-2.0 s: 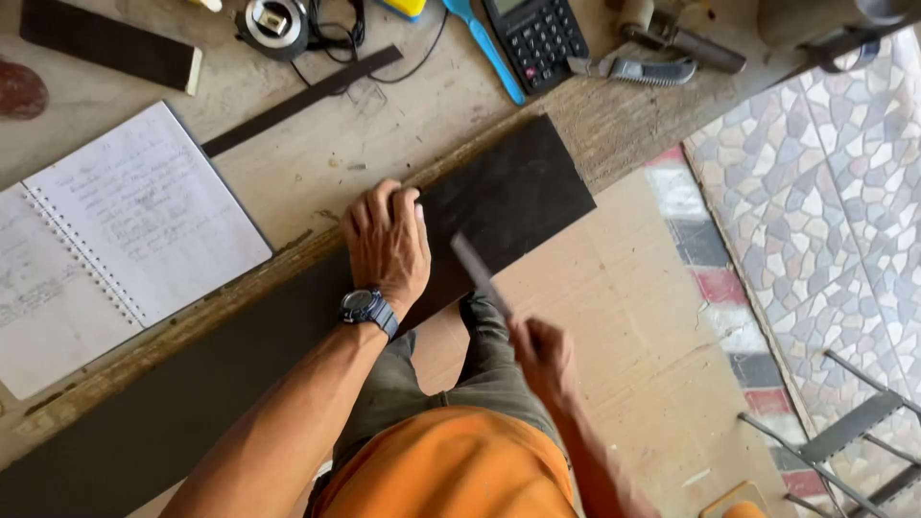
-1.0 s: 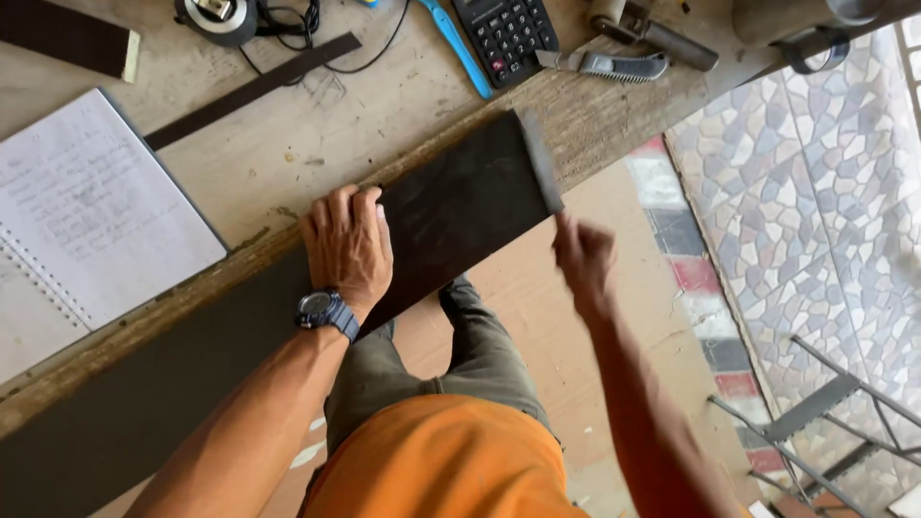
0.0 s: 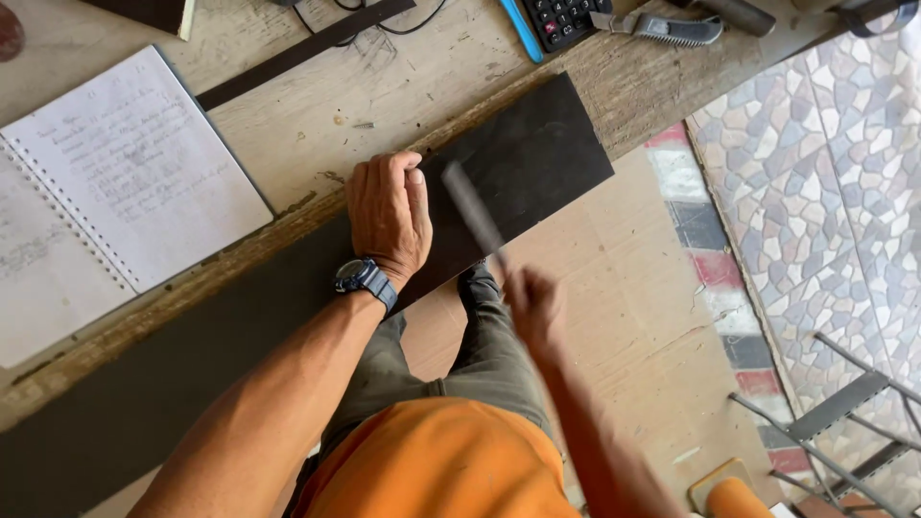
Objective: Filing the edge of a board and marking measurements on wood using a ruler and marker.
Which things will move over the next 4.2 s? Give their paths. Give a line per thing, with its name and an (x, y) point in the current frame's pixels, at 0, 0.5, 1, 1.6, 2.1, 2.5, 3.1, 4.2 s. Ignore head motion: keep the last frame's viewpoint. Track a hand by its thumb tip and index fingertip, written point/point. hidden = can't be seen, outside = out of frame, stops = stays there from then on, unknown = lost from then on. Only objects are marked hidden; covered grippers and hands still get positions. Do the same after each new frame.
long black board: (288, 324) (283, 302) (312, 294) (252, 315) (265, 329) (290, 312) (368, 258) (219, 353)
metal file with green handle: (482, 226) (584, 150) (635, 126) (431, 264) (370, 338) (415, 301) (615, 134) (268, 390)
left hand: (417, 172)/(417, 159) (420, 173)/(422, 159) (426, 172)/(426, 159) (383, 230)/(394, 195) (256, 330)/(254, 293) (268, 331)/(265, 297) (267, 329)/(271, 302) (134, 391)/(111, 360)
right hand: (507, 267)/(504, 297) (593, 184)/(573, 228) (638, 170)/(617, 223) (444, 326)/(454, 352) (379, 377)/(376, 409) (426, 339)/(423, 375) (619, 170)/(604, 223) (289, 426)/(301, 450)

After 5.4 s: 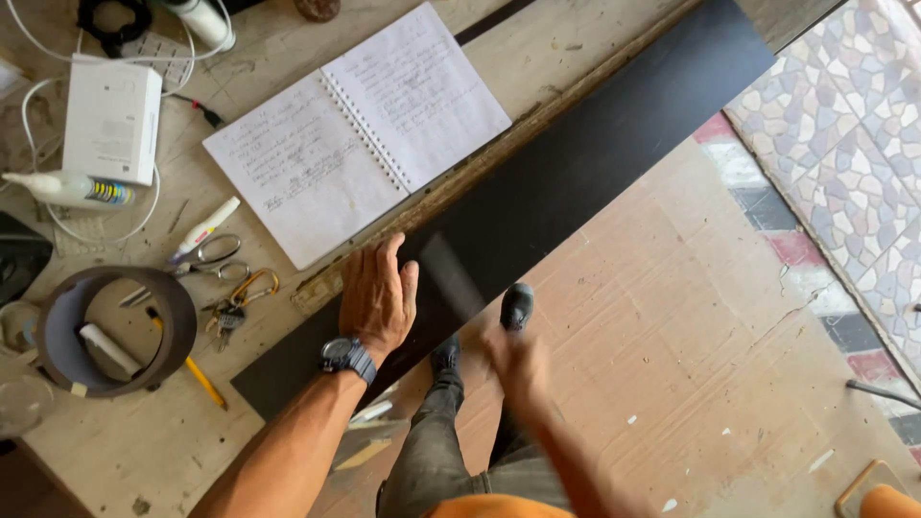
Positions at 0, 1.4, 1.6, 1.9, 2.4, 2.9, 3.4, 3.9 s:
long black board: (504, 216) (508, 216) (516, 209) (530, 201) (527, 212) (512, 224) (475, 238) (465, 252)
metal file with green handle: (463, 292) (704, 77) (600, 201) (765, 41) (721, 83) (562, 219) (435, 316) (372, 391)
left hand: (413, 261)/(402, 232) (417, 262)/(407, 234) (419, 261)/(408, 233) (420, 260)/(406, 234) (418, 268)/(404, 240) (423, 261)/(412, 233) (385, 263)/(378, 235) (299, 341)/(302, 309)
right hand: (486, 320)/(489, 359) (707, 136)/(694, 170) (647, 218)/(638, 261) (761, 92)/(752, 130) (735, 121)/(735, 158) (569, 254)/(575, 291) (479, 336)/(480, 379) (408, 414)/(425, 458)

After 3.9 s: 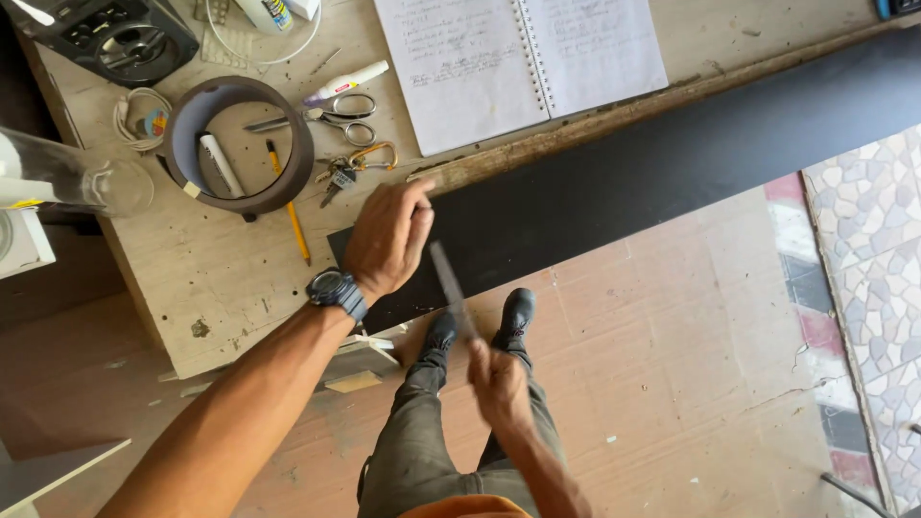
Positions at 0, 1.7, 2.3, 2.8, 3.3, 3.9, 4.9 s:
long black board: (633, 176) (554, 227) (544, 221) (532, 204) (534, 210) (525, 224) (527, 213)
metal file with green handle: (455, 299) (405, 298) (387, 304) (389, 284) (385, 278) (382, 286) (387, 279)
left hand: (431, 214)/(437, 188) (371, 342)/(357, 250) (372, 326)/(351, 236) (370, 324)/(354, 236) (371, 321)/(351, 236) (374, 321)/(345, 226) (375, 325)/(342, 218)
right hand: (486, 332)/(487, 380) (413, 339)/(405, 383) (392, 338)/(384, 392) (401, 331)/(396, 377) (394, 316)/(387, 366) (394, 319)/(387, 367) (402, 325)/(394, 368)

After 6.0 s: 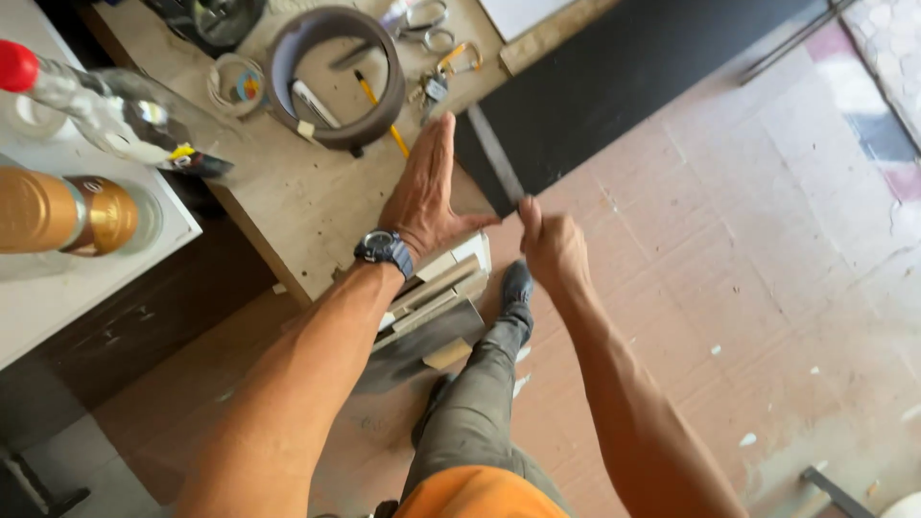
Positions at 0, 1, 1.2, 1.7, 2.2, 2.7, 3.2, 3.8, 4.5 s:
long black board: (633, 69) (656, 56) (685, 35) (683, 36) (728, 4) (728, 20) outside (672, 14) (672, 35)
metal file with green handle: (504, 170) (576, 119) (536, 182) (659, 57) outside (656, 108) (599, 115) (496, 237) (511, 167)
right hand: (526, 211)/(525, 265) (574, 172)/(580, 211) (562, 207)/(565, 254) (626, 137)/(650, 148) (781, 41)/(740, 94) (669, 159)/(651, 171) (613, 177)/(600, 207) (528, 268)/(532, 300) (532, 222)/(547, 257)

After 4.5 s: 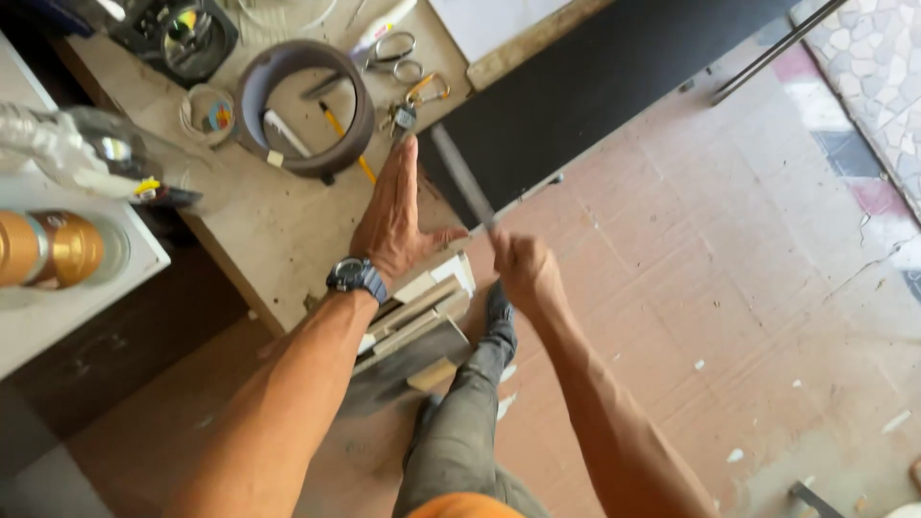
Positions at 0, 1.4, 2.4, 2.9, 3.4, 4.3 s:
long black board: (612, 72) (675, 32) outside hidden hidden outside
metal file with green handle: (472, 194) (620, 136) (776, 3) outside outside outside
left hand: (468, 239)/(413, 151) (472, 238)/(435, 158) (698, 84)/(688, 22) unknown
right hand: (494, 247)/(511, 280) (663, 174)/(653, 196) (802, 22)/(778, 81) outside outside outside

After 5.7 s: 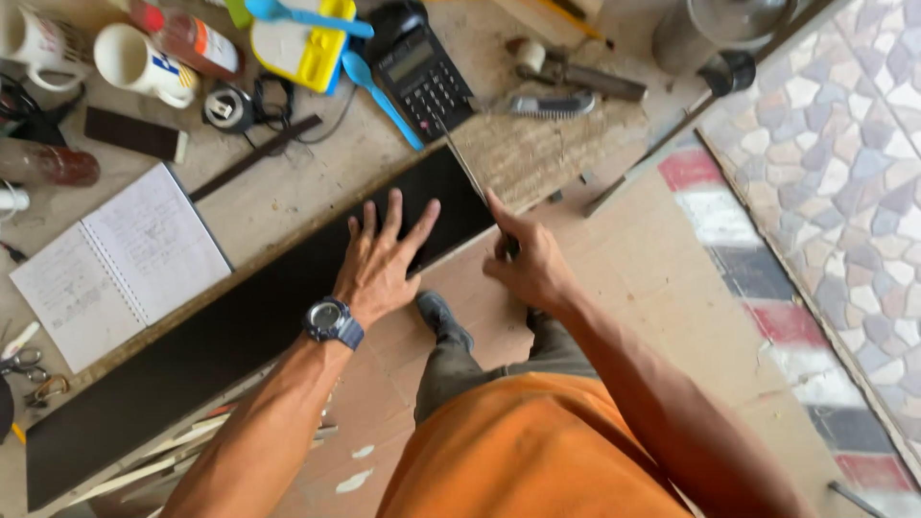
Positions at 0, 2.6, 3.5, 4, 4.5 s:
long black board: (252, 331) outside (261, 313) (222, 350) (239, 336)
metal file with green handle: (471, 173) (464, 268) (558, 165) (518, 187) (519, 193)
left hand: (413, 282)/(437, 205) outside (222, 349)/(229, 341) (316, 333)/(267, 265) (340, 350)/(308, 260)
right hand: (490, 270)/(484, 201) (423, 313)/(412, 273) (520, 209)/(523, 191) (501, 223)/(503, 220) (504, 230)/(502, 230)

